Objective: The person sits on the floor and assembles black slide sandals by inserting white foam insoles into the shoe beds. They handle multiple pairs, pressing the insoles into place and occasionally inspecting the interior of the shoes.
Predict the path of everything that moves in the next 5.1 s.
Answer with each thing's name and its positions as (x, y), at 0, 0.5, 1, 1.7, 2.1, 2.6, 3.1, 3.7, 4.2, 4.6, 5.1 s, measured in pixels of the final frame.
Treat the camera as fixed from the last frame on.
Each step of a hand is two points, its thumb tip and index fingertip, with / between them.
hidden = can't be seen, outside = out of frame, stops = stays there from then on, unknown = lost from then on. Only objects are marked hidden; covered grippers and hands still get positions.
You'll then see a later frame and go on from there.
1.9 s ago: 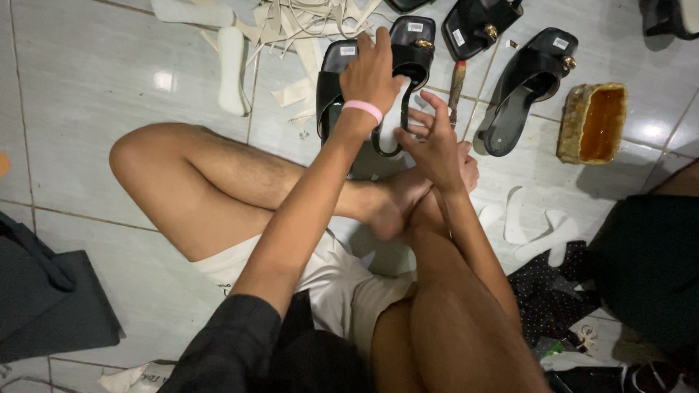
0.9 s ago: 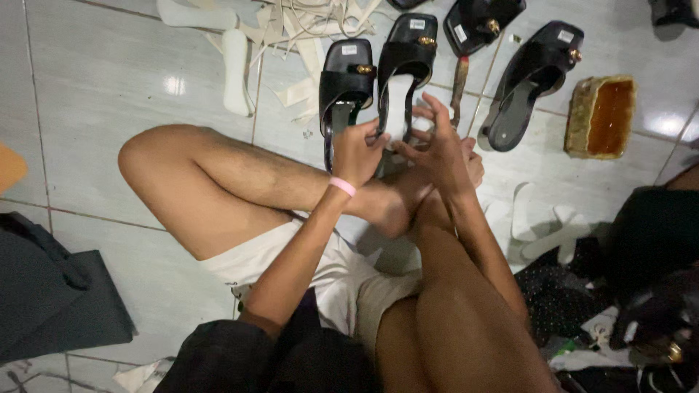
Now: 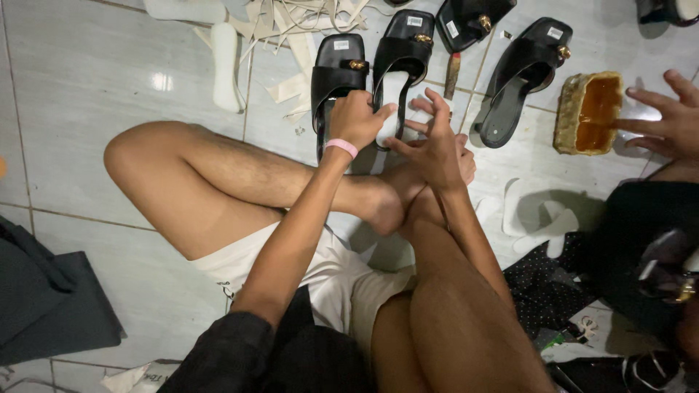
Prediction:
black slide sandal with gold ornament: (400, 71) (402, 73) (408, 56) (395, 80) stops
white foam insole: hidden hidden hidden (457, 120) (445, 138) (441, 146) (439, 157) (333, 106) (419, 159) (412, 152) (398, 126)
white foam insole: hidden hidden hidden hidden hidden hidden hidden (511, 70) (484, 128) (465, 110) (470, 112)
left hand: (399, 103)/(374, 115) (384, 95)/(379, 110) (378, 111)/(383, 92) (388, 124)/(375, 120) (422, 159)/(414, 135) (443, 179)/(432, 153) (428, 185)/(417, 164) (322, 136)/(312, 123) (408, 188)/(408, 171) (393, 179)/(402, 162) (399, 190)/(404, 169)
right hand: (385, 146)/(427, 89) (391, 144)/(432, 90) (390, 145)/(434, 97) (433, 137)/(479, 105) (460, 147)/(497, 112) (443, 160)/(473, 121) (440, 163)/(472, 117) (464, 108)/(515, 70) (506, 101)/(517, 114) (478, 98)/(535, 66) (411, 129)/(429, 93)

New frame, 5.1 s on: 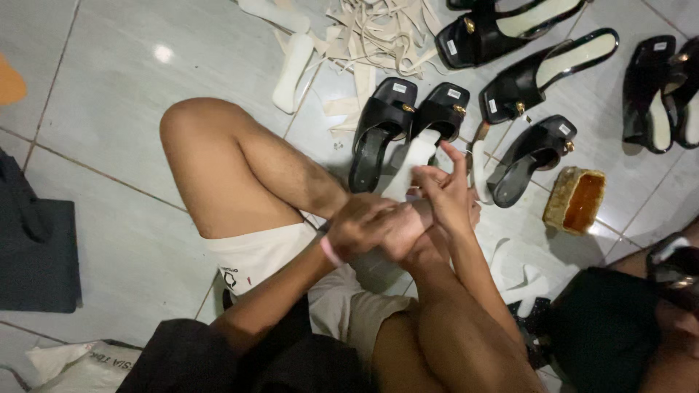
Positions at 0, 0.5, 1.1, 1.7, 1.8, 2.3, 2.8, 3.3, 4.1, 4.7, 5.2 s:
black slide sandal with gold ornament: (381, 128) (381, 128) (385, 112) stops
white foam insole: (411, 166) (394, 161) (394, 168) (395, 155) (396, 157) (402, 143) (383, 142) (379, 142) stops
left hand: (400, 222)/(410, 205) (351, 215)/(339, 191) (358, 179)/(351, 142) (379, 192)/(373, 188) (381, 196)/(372, 185) (356, 177)/(350, 142) (359, 176)/(360, 145) (357, 177)/(358, 148) (358, 171)/(364, 148) stops
right hand: (420, 172)/(441, 145) (403, 161)/(426, 145) (403, 172)/(411, 162) (390, 185)/(390, 175) (396, 185)/(395, 178) (403, 168)/(429, 135) (386, 165)/(408, 147) (382, 166)/(404, 148) (378, 167)/(398, 152) (374, 167)/(391, 150) (373, 168)/(385, 154)

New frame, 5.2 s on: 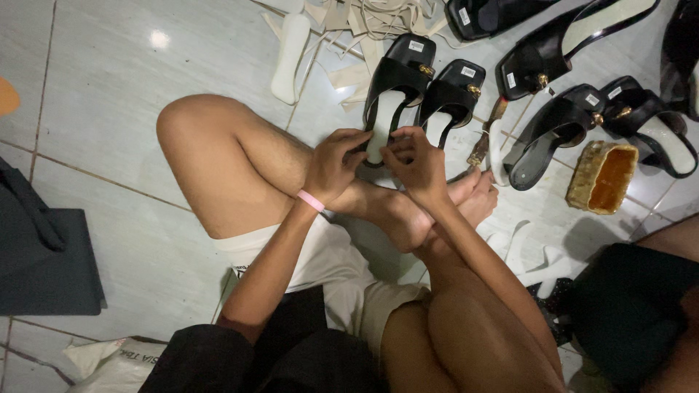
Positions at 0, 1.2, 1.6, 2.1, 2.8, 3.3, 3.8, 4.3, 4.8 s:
black slide sandal with gold ornament: (395, 94) (391, 90) (391, 90) (392, 90) (394, 90) (391, 90) (390, 92) (386, 100) (340, 81)
white foam insole: (383, 124) (378, 119) (377, 124) (379, 123) (382, 122) (381, 120) (379, 124) (375, 132) (331, 117)
left hand: (363, 155)/(371, 133) (369, 122)/(390, 94) (379, 113)/(395, 87) (368, 138)/(375, 115) (374, 139)/(383, 115) (384, 140)/(381, 117) (391, 107)/(381, 110) (387, 103)/(371, 106) (338, 79)/(322, 80)
right hand: (382, 152)/(395, 136) (374, 152)/(385, 124) (385, 146)/(392, 122) (381, 154)/(401, 109) (381, 155)/(402, 114) (383, 152)/(403, 112) (389, 150)/(406, 118) (424, 148)/(464, 112) (374, 151)/(389, 112)

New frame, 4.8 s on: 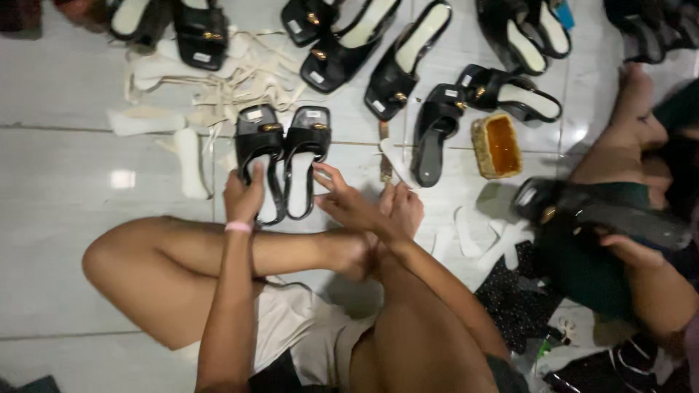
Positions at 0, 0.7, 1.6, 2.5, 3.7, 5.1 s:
black slide sandal with gold ornament: (436, 131) (436, 131) (381, 159) (384, 172) (409, 183) (410, 182)
left hand: (261, 156)/(250, 162) (305, 202)/(293, 172) (379, 213)/(381, 194) (330, 199)/(374, 206) (341, 201)/(396, 203) (345, 196)/(392, 198)
right hand: (315, 202)/(314, 164) (426, 170)/(458, 150) (464, 189)/(470, 175) (548, 174)/(528, 164) (432, 197)/(399, 183) (415, 192)/(398, 185)

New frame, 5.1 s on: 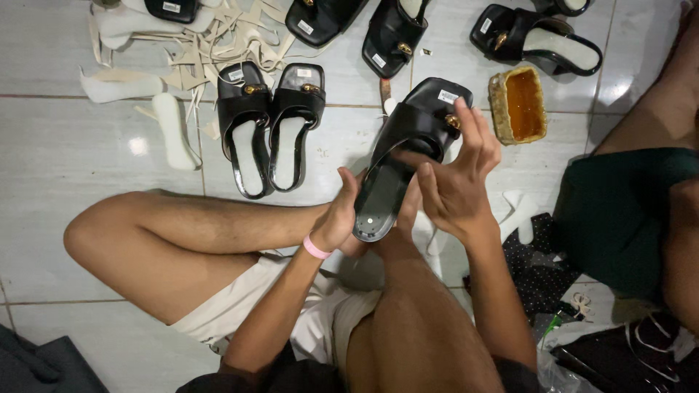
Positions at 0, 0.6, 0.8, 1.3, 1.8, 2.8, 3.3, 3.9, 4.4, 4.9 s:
black slide sandal with gold ornament: (408, 153) (413, 152) (414, 152) (415, 149) (414, 148) (404, 163) (401, 159) (407, 156) (420, 138) (427, 145)
left hand: (342, 167)/(396, 168) (346, 169)/(397, 170) (347, 165)/(398, 171) (355, 171)/(397, 172) (346, 166)/(396, 166) (343, 180)/(390, 198) (340, 179)/(388, 195) (337, 176)/(391, 177) (345, 159)/(409, 156) (353, 172)/(413, 164)
right hand: (419, 162)/(401, 154) (428, 164)/(403, 153) (420, 166)/(406, 152) (420, 162)/(408, 153) (419, 175)/(399, 159) (522, 133)/(515, 139) (555, 145)/(543, 134) (578, 181)/(567, 159) (431, 203)/(398, 180) (438, 172)/(423, 152)

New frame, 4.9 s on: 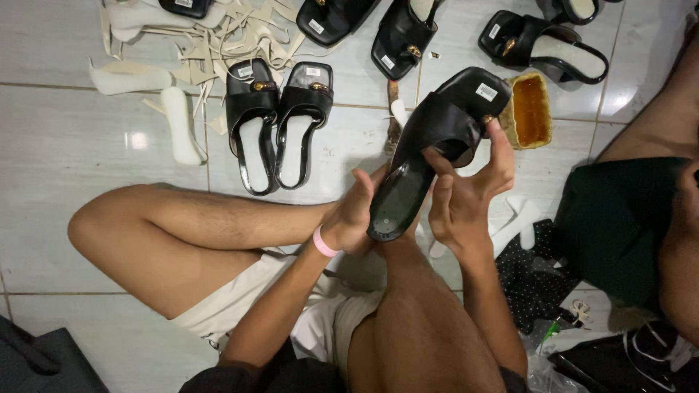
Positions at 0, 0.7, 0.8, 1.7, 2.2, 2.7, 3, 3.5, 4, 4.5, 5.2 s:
black slide sandal with gold ornament: (433, 147) (430, 150) (431, 150) (430, 148) (432, 148) (432, 144) (429, 141) (431, 140) (415, 161) (369, 181) (341, 188)
left hand: (359, 171)/(417, 165) (350, 171)/(415, 166) (358, 173)/(413, 165) (365, 177)/(406, 167) (353, 171)/(411, 170) (361, 170)/(417, 164) (346, 162)/(424, 175) (352, 166)/(415, 163) (372, 217)/(379, 141) (365, 216)/(364, 155) (278, 156)/(310, 131)
right hand: (443, 174)/(428, 155) (442, 184)/(423, 163) (444, 175)/(434, 154) (436, 168)/(426, 151) (441, 168)/(428, 152) (441, 189)/(418, 166) (415, 208)/(394, 186) (427, 199)/(407, 176) (557, 155)/(543, 131) (530, 134)/(518, 127) (581, 147)/(569, 137)

